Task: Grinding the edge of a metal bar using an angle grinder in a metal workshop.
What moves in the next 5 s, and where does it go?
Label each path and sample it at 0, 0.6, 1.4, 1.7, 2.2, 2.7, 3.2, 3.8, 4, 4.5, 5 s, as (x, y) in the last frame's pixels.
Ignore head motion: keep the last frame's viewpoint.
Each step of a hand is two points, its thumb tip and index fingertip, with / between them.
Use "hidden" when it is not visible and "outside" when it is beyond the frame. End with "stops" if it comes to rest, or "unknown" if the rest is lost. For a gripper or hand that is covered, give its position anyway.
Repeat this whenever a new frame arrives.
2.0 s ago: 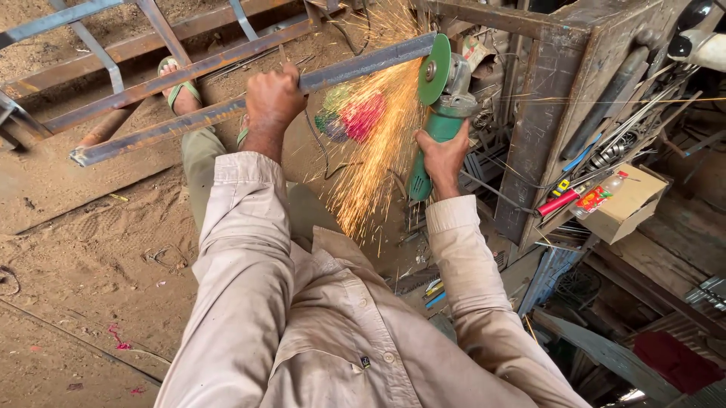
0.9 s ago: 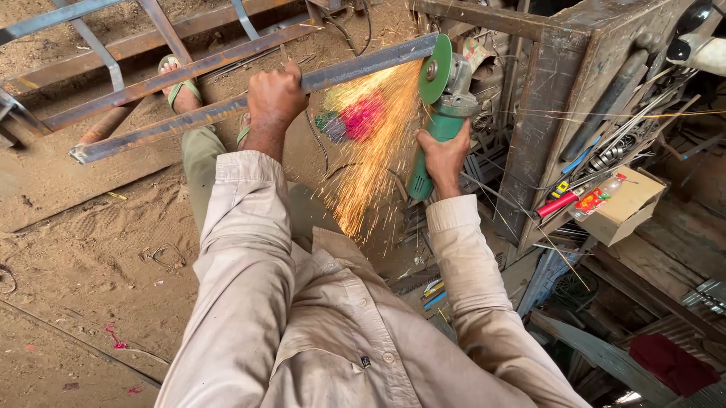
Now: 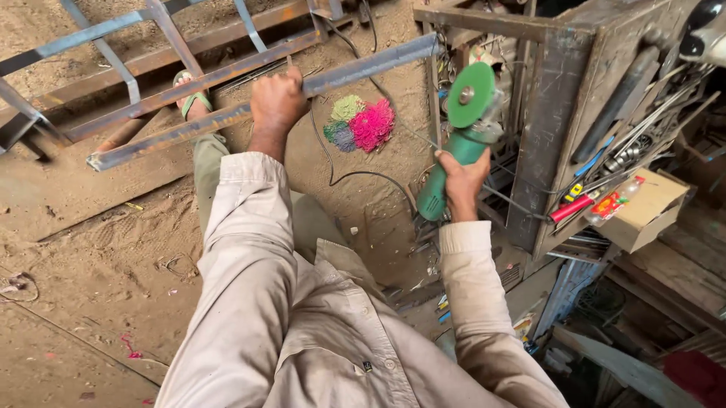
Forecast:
green angle grinder: (466, 141) (445, 123) (440, 120) (440, 117) (438, 114) (438, 125) (435, 117) (433, 111) (434, 114) (433, 113) (436, 107)
steel angle bar piece with welded rods: (267, 102) (264, 98) (256, 101) (254, 99) (253, 98) (258, 93) stops
left hand: (296, 82)/(290, 82) (282, 74)/(285, 78) (283, 81)/(283, 82) (285, 80)/(283, 83) (284, 79)/(282, 80) (287, 77)/(281, 76) (278, 82)/(275, 75) (275, 76)/(275, 77) stops
right hand: (441, 151)/(468, 136) (422, 135)/(453, 116) (416, 134)/(447, 116) (417, 130)/(449, 112) (414, 129)/(449, 111) (413, 139)/(444, 123) (411, 132)/(458, 112) (411, 127)/(456, 107) (413, 128)/(450, 108) (414, 129)/(456, 106) (417, 124)/(460, 98)

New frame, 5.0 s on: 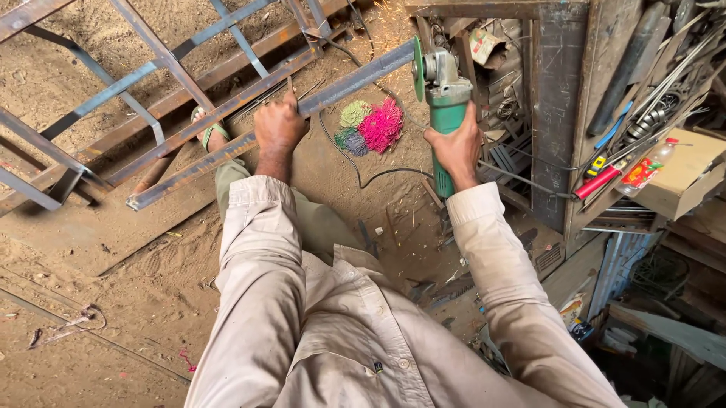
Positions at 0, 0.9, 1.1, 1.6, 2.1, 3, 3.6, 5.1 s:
green angle grinder: (446, 112) (452, 111) (453, 127) (492, 146) (506, 181) (546, 192) (648, 43) outside
steel angle bar piece with welded rods: (275, 125) (276, 118) (270, 110) (230, 71) (229, 78) (229, 78) (229, 78) (257, 103)
left hand: (286, 110)/(288, 107) (290, 107)/(288, 101) (291, 97)/(285, 84) (266, 59)/(238, 24) (399, 176)/(431, 152) (424, 178)/(417, 140) (354, 113)/(335, 72) (308, 80)/(285, 70)
right hand: (429, 133)/(469, 99) (432, 129)/(471, 97) (433, 143)/(465, 116) (467, 123)/(469, 113) (458, 84)/(441, 76) (472, 115)/(447, 100) (507, 32)/(547, 13) (488, 138)/(495, 122)

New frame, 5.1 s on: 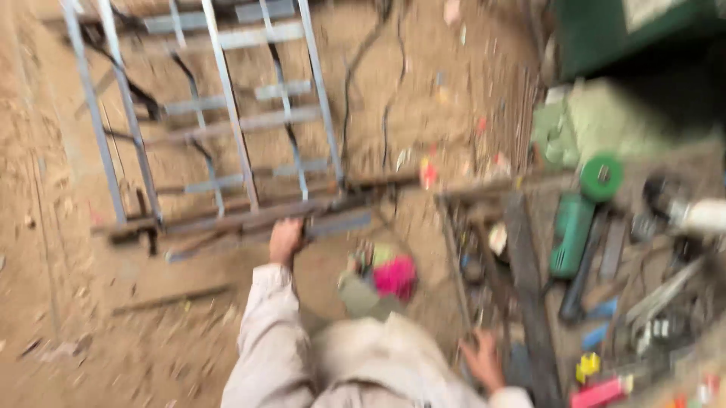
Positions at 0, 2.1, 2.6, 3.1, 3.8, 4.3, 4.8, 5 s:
steel angle bar piece with welded rods: (272, 238) (485, 262) (623, 293) (586, 297) (441, 274) (399, 285) (393, 268) (394, 282)
right hand: (466, 344)/(474, 330) (485, 256)/(451, 246) (551, 333)/(543, 333) (541, 287)/(540, 289) (436, 334)/(439, 323) outside outside outside

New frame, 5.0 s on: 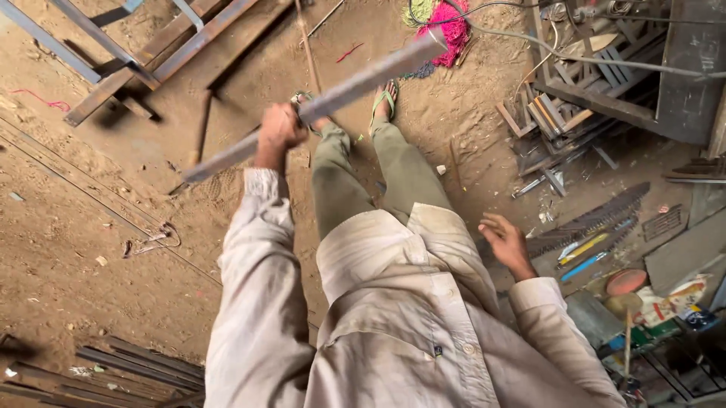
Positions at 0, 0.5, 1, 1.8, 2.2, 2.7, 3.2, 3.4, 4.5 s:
green angle grinder: hidden hidden hidden outside outside (714, 49) (709, 149) (677, 194) (501, 88)
steel angle bar piece with welded rods: (314, 109) (319, 119) (289, 79) (265, 87) (271, 65) (283, 89) stops
left hand: (300, 121)/(293, 113) (307, 132)/(301, 123) (271, 97)/(266, 92) (296, 89)/(262, 48) (289, 68)/(252, 41) (553, 170)/(519, 117) (530, 211)/(524, 187) (527, 209)/(537, 175) (468, 123)/(444, 74)
right hand: (481, 225)/(484, 212) (476, 216)/(478, 203) (470, 219)/(472, 205) outside outside (650, 76)/(600, 46) (634, 153)/(590, 79) (648, 164)/(611, 79) (515, 42)/outside

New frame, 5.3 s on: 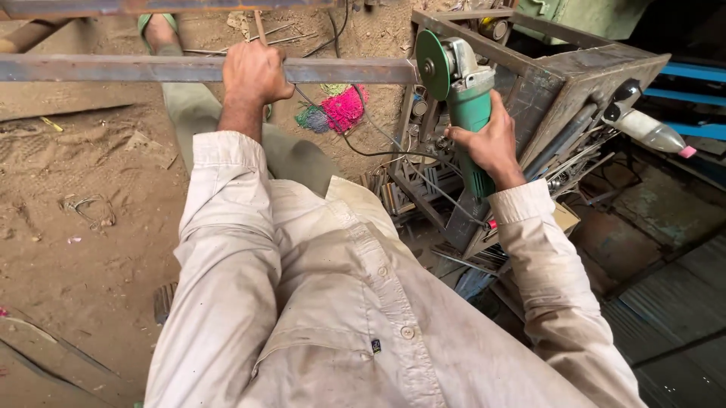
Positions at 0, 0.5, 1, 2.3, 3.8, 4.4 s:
green angle grinder: (467, 102) (468, 100) (469, 98) (469, 89) (468, 79) (466, 78)
steel angle bar piece with welded rods: (210, 68) (219, 70) (221, 67) (229, 72) stops
right hand: (449, 132)/(477, 94) (450, 128)/(477, 87) (451, 126)/(478, 85) (455, 121)/(479, 79) (455, 117)/(479, 73) (456, 114)/(478, 70)

